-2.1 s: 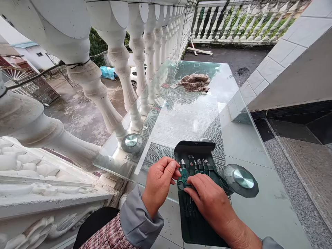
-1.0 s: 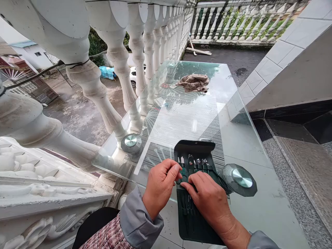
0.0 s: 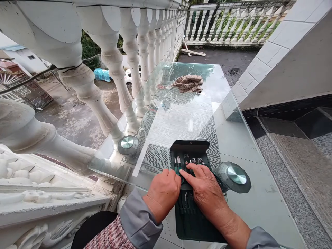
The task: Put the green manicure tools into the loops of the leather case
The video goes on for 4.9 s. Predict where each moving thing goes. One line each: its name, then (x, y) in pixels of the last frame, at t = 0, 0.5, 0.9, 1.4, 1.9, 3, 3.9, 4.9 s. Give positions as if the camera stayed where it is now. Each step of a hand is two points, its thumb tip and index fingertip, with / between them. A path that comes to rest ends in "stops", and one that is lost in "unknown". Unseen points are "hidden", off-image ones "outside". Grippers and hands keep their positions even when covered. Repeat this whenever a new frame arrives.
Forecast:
left hand: (171, 181)/(174, 187) (172, 177)/(175, 184) (178, 180)/(178, 188) (191, 186)/(194, 180) (189, 185)/(186, 192) (197, 192)/(197, 188) (172, 174)/(166, 181) (180, 184)/(173, 189)
right hand: (192, 177)/(181, 171) (193, 178)/(181, 170) (232, 165)/(229, 151) (221, 176)/(219, 174) (219, 176)/(216, 175) (204, 181)/(201, 184) (233, 188)/(230, 188) (242, 191)/(226, 188)

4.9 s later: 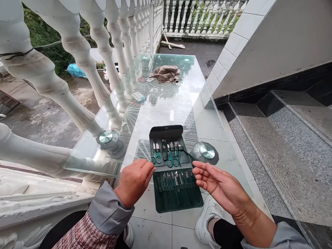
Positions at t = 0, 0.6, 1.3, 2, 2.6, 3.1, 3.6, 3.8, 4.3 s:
left hand: (154, 167)/(150, 173) (156, 167)/(151, 172) (176, 207)/(170, 207) (197, 214)/(200, 218) (192, 198)/(204, 217) (194, 199)/(205, 219) (195, 201)/(205, 214) (194, 201)/(204, 214) (194, 199)/(202, 219)
right hand: (206, 164)/(195, 163) (213, 158)/(212, 168) (196, 158)/(195, 161) (196, 177)/(189, 169) (195, 179)/(188, 171) (195, 177)/(188, 170) (197, 168)/(195, 171) (194, 169)/(193, 173) (191, 170)/(192, 174)

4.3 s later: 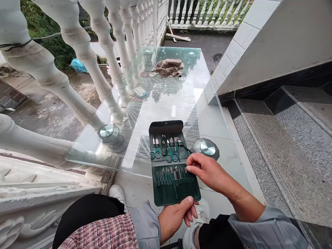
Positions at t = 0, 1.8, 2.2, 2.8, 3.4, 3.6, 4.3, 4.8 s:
pair of slim green manicure tools: (189, 176) (189, 173) (196, 165) (218, 165) (215, 166) stops
bunch of green-handled manicure tools: (182, 176) (182, 176) (182, 176) (182, 176) (182, 176) (182, 176) (178, 175) (194, 154)
left hand: (190, 194)/(197, 213) (190, 198)/(194, 215) (189, 196)/(193, 211) (188, 196)/(192, 211) (187, 197)/(193, 208) (186, 196)/(189, 212) (187, 199)/(193, 207) (186, 200)/(193, 208)
right hand: (189, 166)/(190, 170) (186, 165)/(186, 166) (191, 156)/(193, 158) (215, 148)/(216, 151) (207, 150)/(204, 150) (187, 165)/(185, 169) (178, 167)/(181, 171) (194, 143)/(198, 148)

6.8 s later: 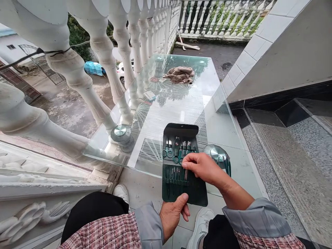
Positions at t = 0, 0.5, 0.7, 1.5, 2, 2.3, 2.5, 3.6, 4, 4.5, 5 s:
bunch of thin green manicure picks: (182, 174) (217, 161) (217, 167) (217, 163) stops
green-handled metal nail file: (186, 176) (186, 176) (186, 176) (185, 174) (215, 162) stops
slim green manicure pick: hidden hidden hidden hidden (178, 176) (178, 176) (178, 176) (175, 171) (209, 159) (210, 163) (210, 163)
slim green manicure pick: hidden hidden hidden hidden (176, 176) (176, 176) (176, 176) (176, 176) (176, 176) (178, 175) (212, 159)
left hand: (185, 191)/(187, 212) (187, 192)/(187, 211) (188, 193)/(188, 212) (187, 192)/(187, 211) (187, 191)/(188, 212) (187, 191)/(188, 211) (187, 191)/(188, 210) (181, 190)/(186, 205) (181, 190)/(186, 204) (181, 189)/(185, 206) (183, 190)/(186, 207)
right hand: (183, 164)/(186, 169) (219, 147)/(223, 153) (219, 153)/(223, 158) (183, 166)/(186, 174) (220, 150)/(224, 157) (211, 153)/(210, 155) (188, 166)/(186, 170) (175, 160)/(177, 162) (207, 146)/(210, 147) (182, 168)/(183, 175) (212, 143)/(213, 148)

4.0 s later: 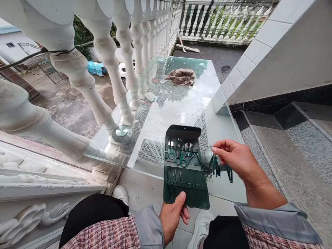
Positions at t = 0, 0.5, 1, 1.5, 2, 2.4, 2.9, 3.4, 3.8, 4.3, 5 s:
slim green manicure pick: (180, 178) (182, 177) (216, 161) (213, 166) stops
pair of thin green manicure picks: (174, 181) (174, 181) (174, 181) (174, 181) (175, 181) (175, 179) (180, 172) (181, 168) (188, 156) (214, 168) (210, 168)
left hand: (184, 191)/(189, 206) (184, 191)/(188, 208) (186, 192)/(189, 209) (186, 192)/(188, 209) (186, 193)/(188, 212) (187, 193)/(189, 214) (188, 191)/(189, 212) (187, 189)/(190, 209) (188, 191)/(189, 212) (184, 187)/(185, 206) (173, 188)/(178, 190)
right hand: (211, 148)/(213, 149) (185, 170)/(186, 177) (216, 145)/(217, 150) (209, 153)/(210, 157) (177, 170)/(178, 175) (175, 168)/(180, 173) (181, 159)/(185, 165) (182, 156)/(186, 161) (194, 142)/(197, 148) (214, 156)/(220, 163) (175, 170)/(177, 178)

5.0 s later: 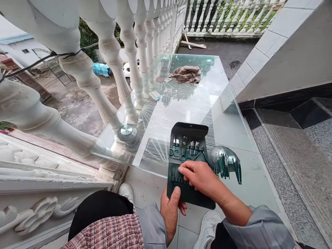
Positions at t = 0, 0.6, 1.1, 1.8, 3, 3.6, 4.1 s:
thin dark green manicure tool: (175, 179) (173, 168) (215, 167) hidden hidden hidden (217, 163)
green cuticle nipper: (201, 154) (201, 154) (201, 154) (203, 154) (203, 149) (217, 146) (227, 134)
left hand: (177, 187)/(182, 189) (181, 188)/(181, 198) (181, 187)/(184, 193) (220, 248)/(217, 242) (209, 200)/(213, 190) (205, 201)/(210, 192) (205, 202)/(211, 192)
right hand: (179, 169)/(181, 177) (177, 155)/(181, 165) (220, 156)/(226, 165) (207, 156)/(212, 163) (206, 154)/(210, 160) (221, 149)/(225, 159) (232, 135)/(232, 143)

